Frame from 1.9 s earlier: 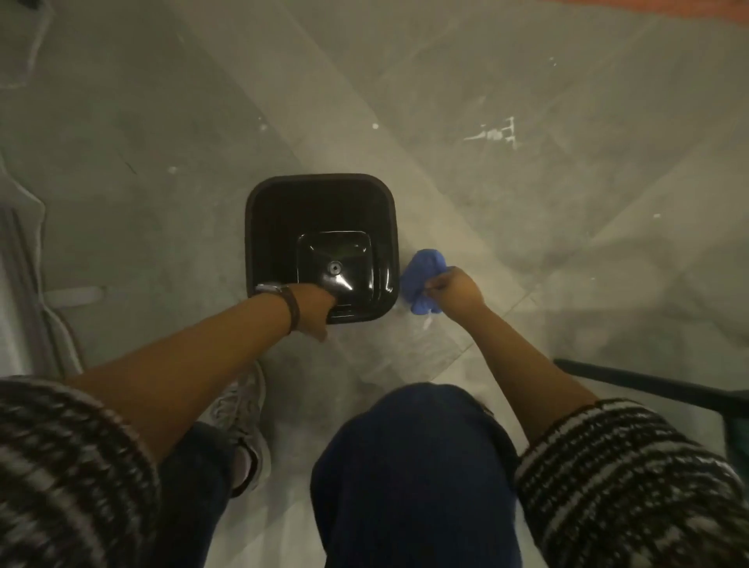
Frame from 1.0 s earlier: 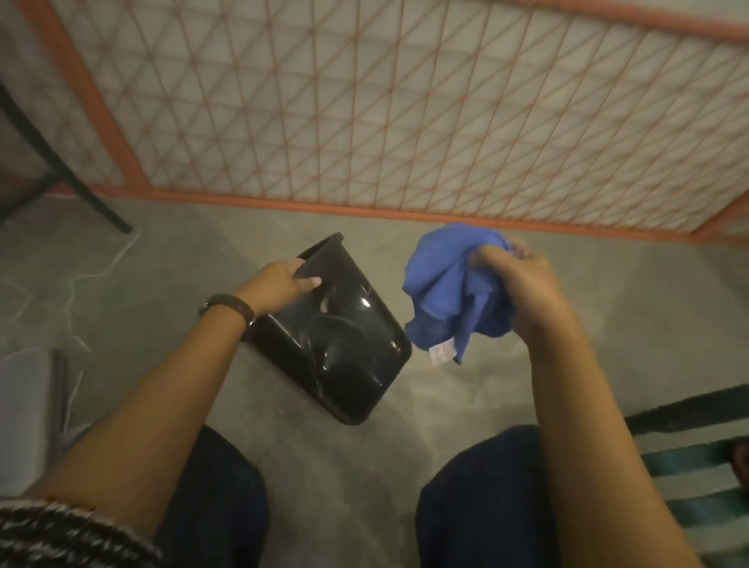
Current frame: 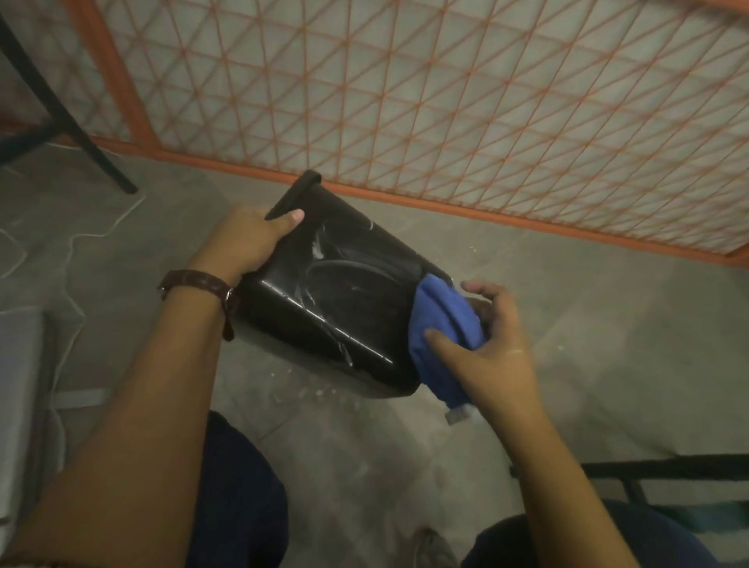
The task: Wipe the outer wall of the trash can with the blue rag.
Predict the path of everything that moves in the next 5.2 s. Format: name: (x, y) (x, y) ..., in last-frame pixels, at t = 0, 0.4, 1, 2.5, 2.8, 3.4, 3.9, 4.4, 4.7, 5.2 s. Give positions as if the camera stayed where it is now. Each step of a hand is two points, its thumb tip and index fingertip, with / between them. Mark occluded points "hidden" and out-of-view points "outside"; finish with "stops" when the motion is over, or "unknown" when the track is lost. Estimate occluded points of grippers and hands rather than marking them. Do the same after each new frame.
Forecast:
black plastic trash can: (336, 289) (326, 291) (323, 294) (327, 290) (330, 287) (330, 286) (331, 287) (337, 306) stops
blue rag: (444, 335) (411, 312) (410, 321) (386, 330) (421, 317) (419, 329) (444, 317) (458, 323) (445, 297) (423, 298)
left hand: (303, 208)/(297, 233) (291, 205)/(290, 225) (288, 204)/(287, 225) (302, 204)/(300, 223) (307, 204)/(301, 226) (309, 209)/(306, 228) (314, 212)/(306, 232) (320, 226)/(316, 242) (332, 229)/(326, 246) (337, 235)/(315, 248)
right hand: (429, 328)/(455, 285) (391, 340)/(400, 293) (408, 345)/(390, 311) (378, 351)/(359, 328) (409, 326)/(400, 295) (409, 338)/(399, 314) (431, 318)/(424, 294) (447, 303)/(432, 302) (437, 316)/(442, 259) (422, 315)/(408, 284)

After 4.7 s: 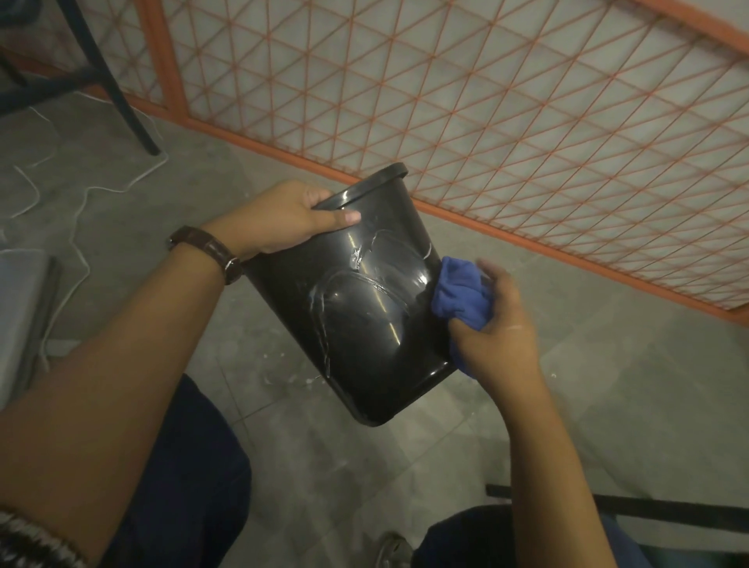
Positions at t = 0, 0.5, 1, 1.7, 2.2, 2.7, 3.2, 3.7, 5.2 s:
black plastic trash can: (357, 297) (353, 297) (351, 303) (365, 348) (366, 348) (385, 273) (369, 256) (365, 263) (383, 251)
blue rag: (462, 300) (440, 297) (438, 302) (440, 283) (421, 284) (471, 291) (430, 298) (420, 307) (411, 318)
left hand: (361, 214)/(353, 230) (365, 220)/(339, 232) (362, 225)/(340, 238) (383, 260)/(360, 267) (392, 268)/(361, 273) (369, 198)/(365, 217) (336, 183)/(326, 204) (324, 191)/(323, 209) (348, 193)/(349, 207)
right hand: (451, 317)/(465, 261) (435, 314)/(428, 281) (436, 313)/(421, 285) (437, 298)/(426, 265) (425, 302)/(405, 261) (459, 302)/(470, 272) (432, 307)/(425, 305) (416, 307)/(409, 292) (415, 298)/(412, 272)

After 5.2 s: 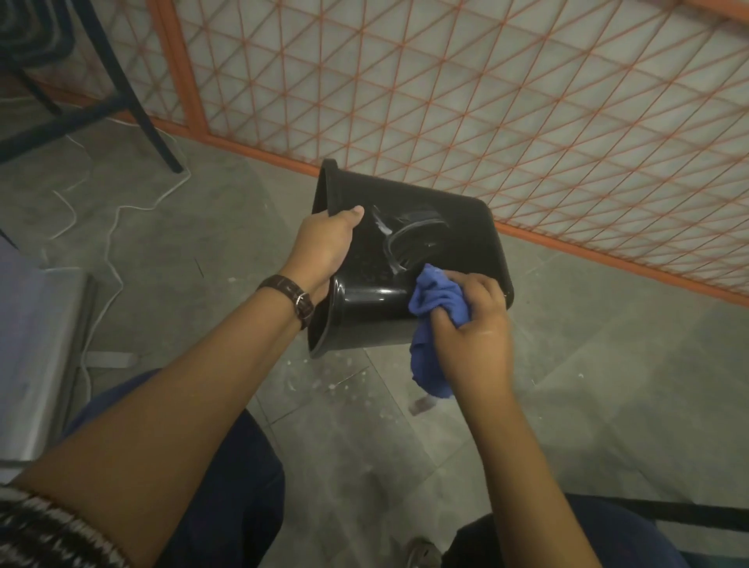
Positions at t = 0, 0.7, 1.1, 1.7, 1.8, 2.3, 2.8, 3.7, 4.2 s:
black plastic trash can: (404, 258) (404, 266) (410, 268) (410, 276) (404, 276) (398, 268) (400, 273) (400, 286) (402, 287)
blue rag: (434, 322) (384, 331) (395, 341) (420, 347) (455, 350) (450, 352) (468, 353) (481, 355) (482, 344)
left hand: (368, 203)/(369, 216) (380, 217)/(379, 241) (379, 204)/(373, 245) (372, 213)/(368, 240) (379, 212)/(373, 233) (378, 203)/(371, 231) (382, 209)/(377, 229) (388, 220)/(381, 232) (390, 223)/(388, 231)
right hand: (438, 302)/(434, 277) (380, 322)/(375, 278) (394, 315)/(380, 291) (414, 320)/(403, 322) (451, 318)/(435, 311) (443, 318)/(426, 313) (458, 318)/(440, 307) (468, 321)/(453, 311) (481, 310)/(475, 294)

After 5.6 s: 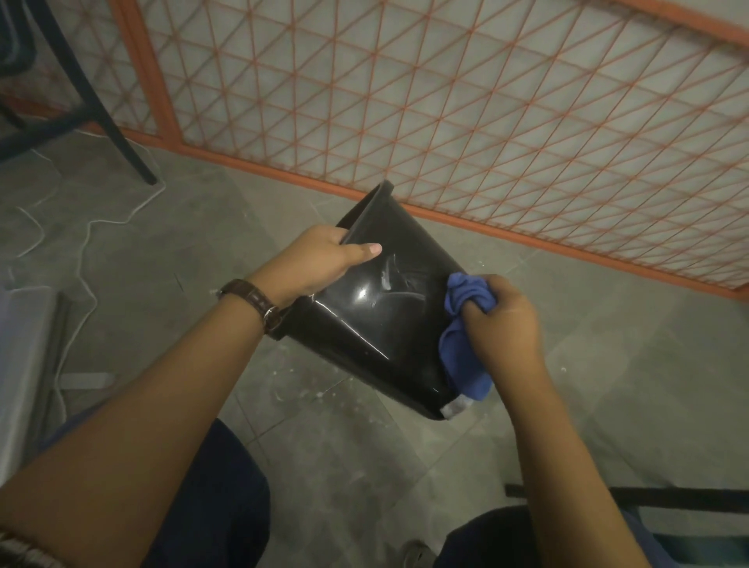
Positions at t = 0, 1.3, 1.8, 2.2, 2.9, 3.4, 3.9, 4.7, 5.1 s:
black plastic trash can: (382, 307) (387, 324) (385, 345) (386, 345) (384, 327) (389, 318) (382, 313) (374, 318) (373, 315)
blue rag: (465, 331) (448, 326) (435, 317) (429, 315) (422, 315) (413, 317) (430, 321) (433, 356) (501, 389)
left hand: (381, 243)/(372, 260) (396, 268)/(377, 286) (407, 283)/(380, 304) (407, 271)/(369, 295) (398, 255)/(372, 287) (394, 252)/(377, 277) (383, 247)/(369, 271) (386, 248)/(356, 271) (370, 250)/(359, 268)
right hand: (468, 296)/(459, 281) (446, 293)/(426, 270) (435, 299)/(420, 283) (423, 297)/(405, 279) (418, 296)/(401, 272) (412, 298)/(392, 270) (430, 310)/(406, 293) (439, 367)/(415, 366) (493, 367)/(473, 361)

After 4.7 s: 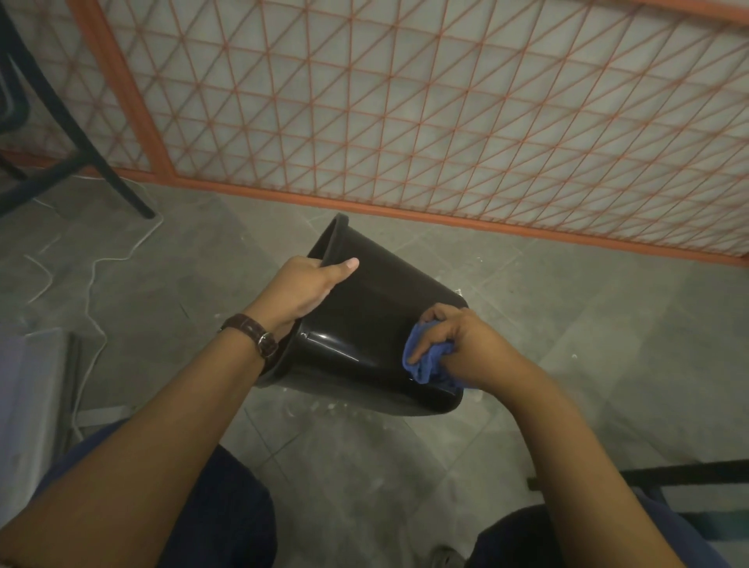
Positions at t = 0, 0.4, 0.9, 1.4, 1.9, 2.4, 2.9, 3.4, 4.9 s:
black plastic trash can: (365, 323) (364, 320) (372, 325) (385, 370) (352, 340) (402, 371) (396, 332) (402, 311) (357, 326)
blue rag: (427, 354) (499, 380) (427, 333) (419, 276) (389, 295) (383, 316) (350, 321) (336, 371) (412, 328)
left hand: (366, 254)/(345, 280) (353, 258)/(345, 276) (378, 277)/(365, 301) (394, 326)/(373, 339) (374, 313)/(370, 324) (382, 327)/(386, 330) (360, 258)/(380, 289) (340, 253)/(348, 271) (326, 223)/(338, 245)
right hand: (435, 364)/(409, 366) (489, 359)/(469, 355) (440, 305)/(448, 278) (419, 264)/(430, 233) (391, 266)/(388, 244) (378, 285)/(369, 273) (340, 338)/(326, 321) (338, 381)/(320, 373) (413, 329)/(399, 317)

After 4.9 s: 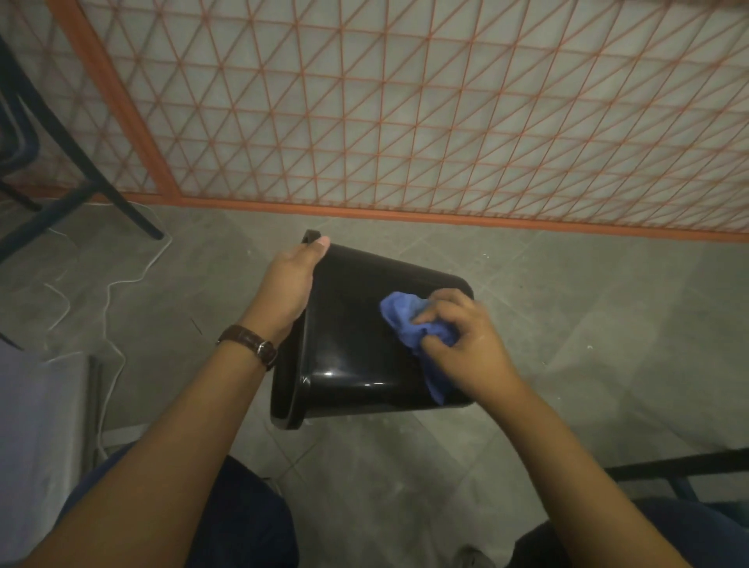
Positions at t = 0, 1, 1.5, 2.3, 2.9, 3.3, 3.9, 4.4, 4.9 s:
black plastic trash can: (365, 334) (391, 318) (395, 330) (362, 327) (357, 335) (359, 332) (355, 339) (359, 328) (356, 331)
blue rag: (419, 333) (540, 354) (553, 321) (506, 373) (455, 374) (452, 369) (466, 388) (451, 377) (434, 386)
left hand: (327, 235)/(341, 256) (358, 270)/(376, 254) (346, 271)/(366, 248) (297, 238)/(311, 270) (307, 253)/(317, 282) (307, 249)/(315, 285) (315, 252)/(318, 284) (317, 249)/(325, 280) (318, 254)/(327, 285)
right hand: (421, 333)/(406, 322) (555, 329)/(560, 331) (568, 287)/(575, 295) (504, 347)/(503, 315) (448, 344)/(454, 320) (445, 345)/(438, 318) (447, 353)/(430, 333) (436, 350)/(427, 324) (419, 364)/(405, 337)

